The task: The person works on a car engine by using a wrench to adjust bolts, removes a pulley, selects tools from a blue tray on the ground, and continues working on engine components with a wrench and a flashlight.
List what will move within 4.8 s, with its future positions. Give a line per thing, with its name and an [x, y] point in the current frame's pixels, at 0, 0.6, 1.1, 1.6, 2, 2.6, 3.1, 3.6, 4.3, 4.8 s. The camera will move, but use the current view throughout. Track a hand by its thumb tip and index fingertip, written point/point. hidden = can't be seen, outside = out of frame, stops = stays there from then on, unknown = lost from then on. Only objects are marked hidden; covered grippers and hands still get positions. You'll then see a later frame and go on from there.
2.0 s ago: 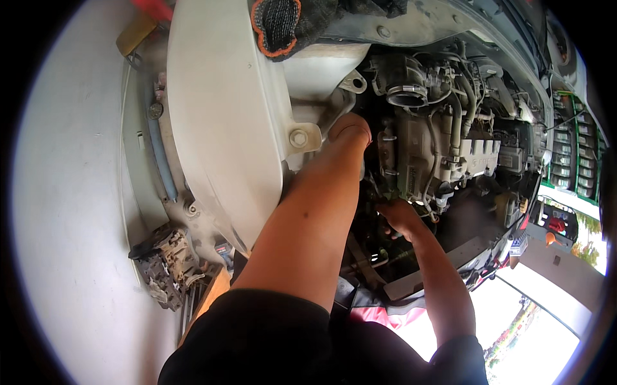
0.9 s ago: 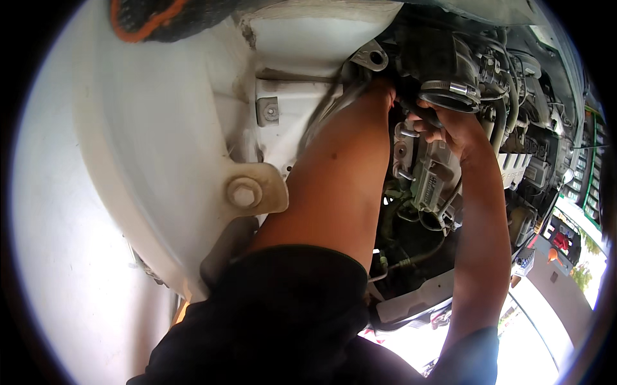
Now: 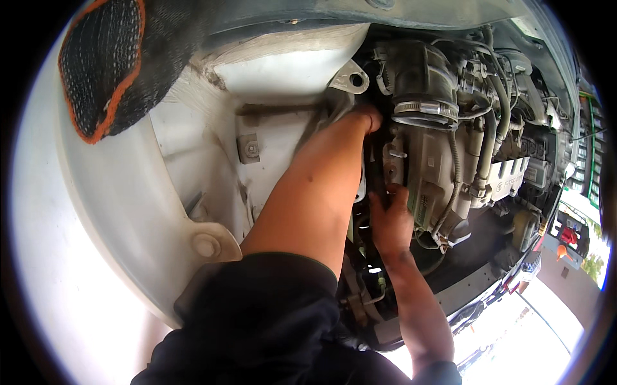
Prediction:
ratchet wrench with dark green handle: [377, 168] [393, 160] [395, 149] [397, 137] [399, 127] [382, 131] [387, 141] [391, 151] hidden hidden
left hand: [371, 127]/[376, 124] [374, 128]/[378, 124] [375, 119]/[378, 115] [374, 113]/[376, 108] [382, 123]/[385, 118] [383, 121]/[385, 117] [385, 122]/[387, 118] [387, 121]/[388, 117] [384, 115]/[384, 111] [387, 113]/[387, 110]
right hand: [380, 194]/[398, 181] [395, 170]/[411, 171] [389, 125]/[394, 116] [395, 109]/[405, 109] [419, 116]/[409, 112] [394, 139]/[389, 130] [408, 124]/[403, 121] [419, 155]/[407, 155] [405, 113]/[412, 107] [409, 117]/[423, 112]

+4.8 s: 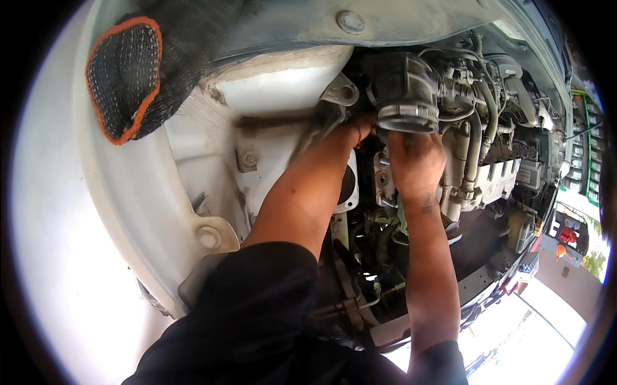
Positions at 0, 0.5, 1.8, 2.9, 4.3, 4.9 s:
right hand: [395, 126]/[409, 121] [410, 125]/[405, 123] [410, 164]/[409, 160] [424, 128]/[405, 142] [405, 152]/[416, 143] [395, 135]/[394, 130]

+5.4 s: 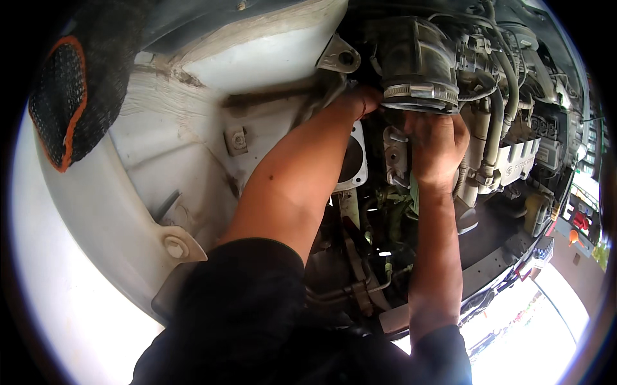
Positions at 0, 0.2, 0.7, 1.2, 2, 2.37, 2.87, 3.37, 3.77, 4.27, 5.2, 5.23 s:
ratchet wrench with dark green handle: hidden hidden hidden [441, 184] [316, 257] [296, 267] [306, 238] [313, 233] stops
left hand: [385, 90]/[387, 98] [387, 89]/[388, 97] [381, 88]/[378, 97] [426, 163]/[389, 150] outside [334, 331]/[336, 310] [252, 306]/[241, 255] [331, 322]/[317, 295] [318, 355]/[332, 352] [166, 254]/[168, 251] [202, 272]/[203, 267] [203, 270]/[204, 264]
right hand: [438, 105]/[425, 121] [440, 109]/[426, 119] [401, 110]/[415, 105] [465, 294]/[479, 270] [351, 341]/[353, 336] [303, 282]/[305, 278] [299, 255]/[305, 252] [278, 281]/[276, 277] [370, 324]/[372, 317] [391, 335]/[398, 331] [217, 305]/[217, 300] [209, 292]/[209, 287]

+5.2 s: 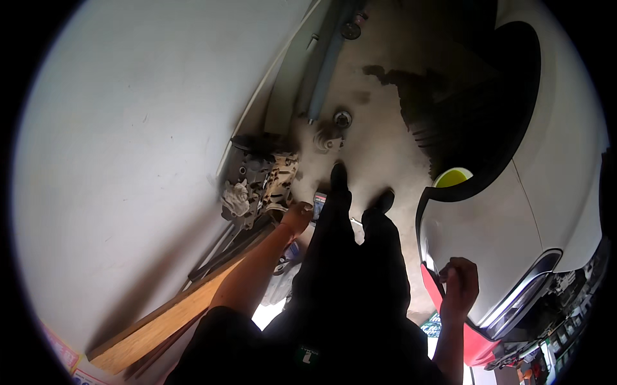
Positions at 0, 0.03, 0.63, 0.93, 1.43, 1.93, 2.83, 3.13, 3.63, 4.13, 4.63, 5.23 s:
round grooved metal pulley: [342, 119] [342, 119] [344, 123] [344, 123] [368, 136] [415, 222] [539, 341] [540, 345] [518, 342] [469, 367] [372, 280] [373, 231]
left hand: [309, 213]/[309, 207] [310, 210]/[310, 205] [290, 288]/[290, 294] [290, 278]/[293, 282] [332, 156]/[323, 147] [404, 230]/[414, 161] [518, 337]/[534, 319] [528, 330]/[538, 310] [548, 339]/[554, 326] outside [377, 306]/[379, 294] [382, 262]/[384, 253]
right hand: [452, 268]/[452, 262] [436, 250]/[436, 244] [350, 125]/[357, 127] [350, 127]/[355, 130] [374, 149]/[377, 152] [424, 269]/[443, 234] [528, 345]/[525, 330] [526, 347]/[523, 331] [502, 342]/[506, 337] [446, 378]/[449, 368] [351, 300]/[352, 290] [352, 257]/[349, 258]

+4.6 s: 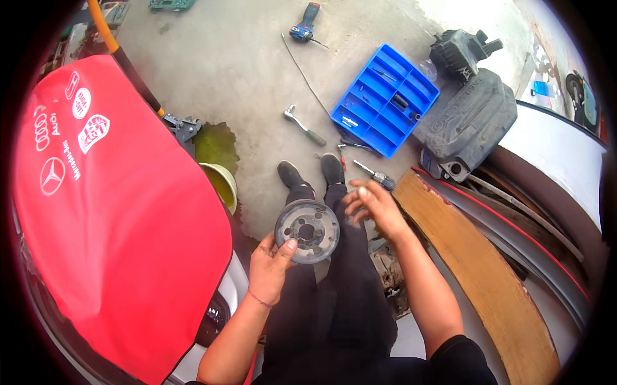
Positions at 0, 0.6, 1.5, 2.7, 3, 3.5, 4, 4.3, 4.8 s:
round grooved metal pulley: [307, 232] [302, 196] [301, 183] hidden hidden outside hidden hidden hidden
left hand: [293, 242]/[292, 233] [294, 199]/[291, 200] [294, 187]/[291, 187] unknown
right hand: [359, 191]/[353, 189] [353, 102]/[358, 98] [361, 101]/[364, 102] unknown

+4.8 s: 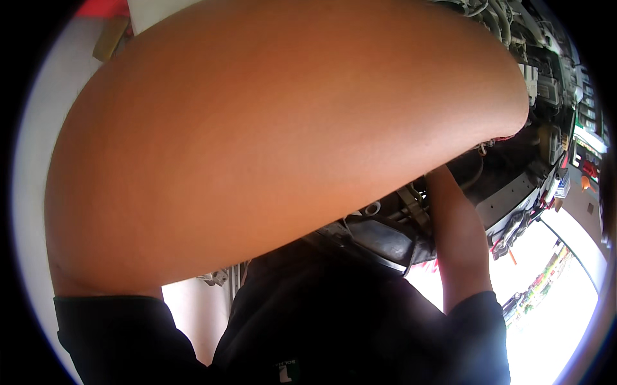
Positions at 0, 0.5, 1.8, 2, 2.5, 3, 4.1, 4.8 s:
left hand: [400, 127]/[388, 129] [396, 125]/[385, 129] [393, 118]/[388, 120] [395, 132]/[397, 136] [380, 128]/[383, 126] [396, 133]/[393, 131] [385, 136]/[385, 133] [382, 129]/[385, 132]
right hand: [405, 133]/[417, 126] [411, 140]/[420, 133] [392, 125]/[406, 117] [396, 135]/[414, 127] [395, 135]/[413, 131] [399, 135]/[415, 133] [399, 140]/[420, 136] [396, 137]/[412, 126]

